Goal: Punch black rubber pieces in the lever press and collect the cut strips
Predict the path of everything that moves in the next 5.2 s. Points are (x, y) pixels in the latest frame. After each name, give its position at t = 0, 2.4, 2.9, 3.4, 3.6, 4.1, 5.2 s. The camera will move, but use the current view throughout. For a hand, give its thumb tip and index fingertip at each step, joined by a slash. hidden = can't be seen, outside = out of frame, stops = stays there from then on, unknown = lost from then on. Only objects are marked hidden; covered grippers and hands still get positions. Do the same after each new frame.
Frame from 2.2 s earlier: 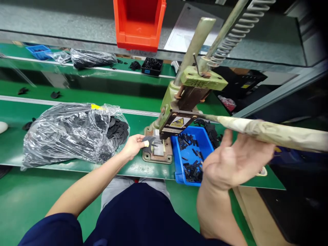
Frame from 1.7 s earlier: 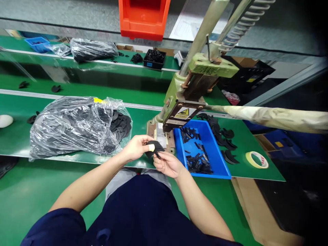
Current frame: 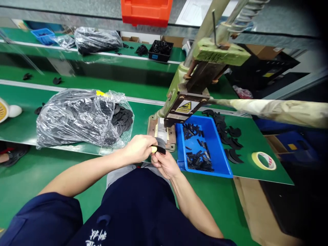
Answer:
black rubber crescent piece: (159, 150) hidden (84, 82) stops
small black strip: hidden hidden hidden (163, 150) (160, 155) (159, 155) (159, 130)

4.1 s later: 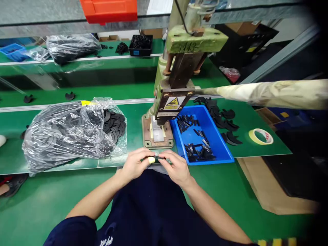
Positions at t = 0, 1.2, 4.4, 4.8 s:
tape-wrapped press lever: (269, 93) (269, 93) (214, 121) (220, 119)
small black strip: (157, 158) (153, 130) hidden hidden
left hand: (154, 158)/(157, 156) (149, 132)/(151, 133) (150, 130)/(145, 127) (157, 126)/(149, 125)
right hand: (160, 160)/(158, 158) (173, 149)/(171, 142) (211, 160)/(201, 159) (209, 161)/(208, 166)

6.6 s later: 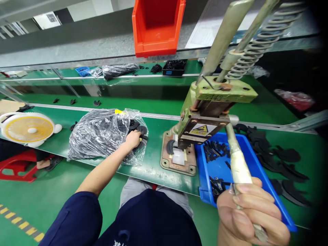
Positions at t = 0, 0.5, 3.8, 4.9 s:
tape-wrapped press lever: (239, 166) (239, 167) (277, 170) outside
black rubber crescent piece: (170, 146) (170, 146) (172, 148) (167, 162)
black rubber crescent piece: (143, 137) (149, 133) hidden hidden
left hand: (139, 138)/(140, 137) (146, 136)/(146, 136) (172, 147)/(169, 142) (166, 163)/(170, 159)
right hand: (235, 205)/(246, 218) (234, 203)/(239, 215) (297, 220)/outside (168, 169)/(164, 172)

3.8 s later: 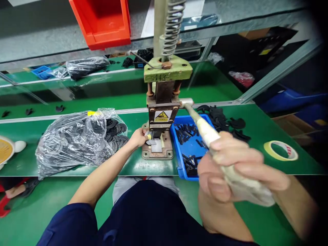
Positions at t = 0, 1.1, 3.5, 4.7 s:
tape-wrapped press lever: (213, 140) (261, 116) stops
black rubber crescent piece: (149, 140) (138, 155) (79, 106) (79, 106)
left hand: (150, 138)/(146, 135) (140, 156)/(144, 151) (107, 97)/(106, 97) (153, 173)/(157, 173)
right hand: (216, 176)/(243, 167) (143, 161)/(142, 164) (196, 144)/(193, 145) (166, 175)/(163, 174)

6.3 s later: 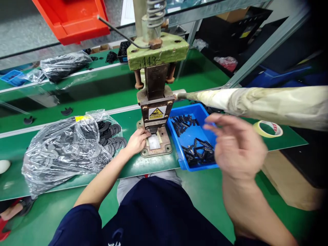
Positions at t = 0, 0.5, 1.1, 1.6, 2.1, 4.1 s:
tape-wrapped press lever: (261, 104) (179, 139) (185, 143) (191, 142) (197, 139) (201, 145)
black rubber crescent piece: hidden hidden (123, 142) (131, 145) (134, 143) hidden
left hand: (144, 138)/(152, 135) (144, 140)/(152, 137) (117, 141)/(123, 139) (123, 143)/(131, 140) (131, 147)/(131, 145) unknown
right hand: (224, 136)/(222, 120) (202, 177)/(209, 180) (198, 174)/(201, 180) (197, 174)/(202, 181) (197, 173)/(201, 181) (199, 175)/(203, 181)

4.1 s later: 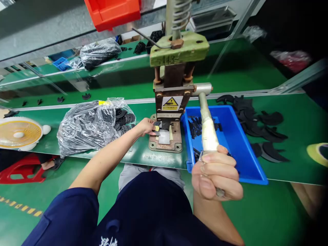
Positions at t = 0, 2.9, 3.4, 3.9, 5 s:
tape-wrapped press lever: (209, 135) (211, 137) (212, 137) (215, 135) (305, 90)
black rubber crescent piece: hidden (159, 131) hidden hidden (148, 146)
right hand: (203, 174)/(206, 182) (204, 174)/(210, 187) (193, 167)/(206, 177) (208, 179)/(218, 184) (150, 151)/(150, 156)

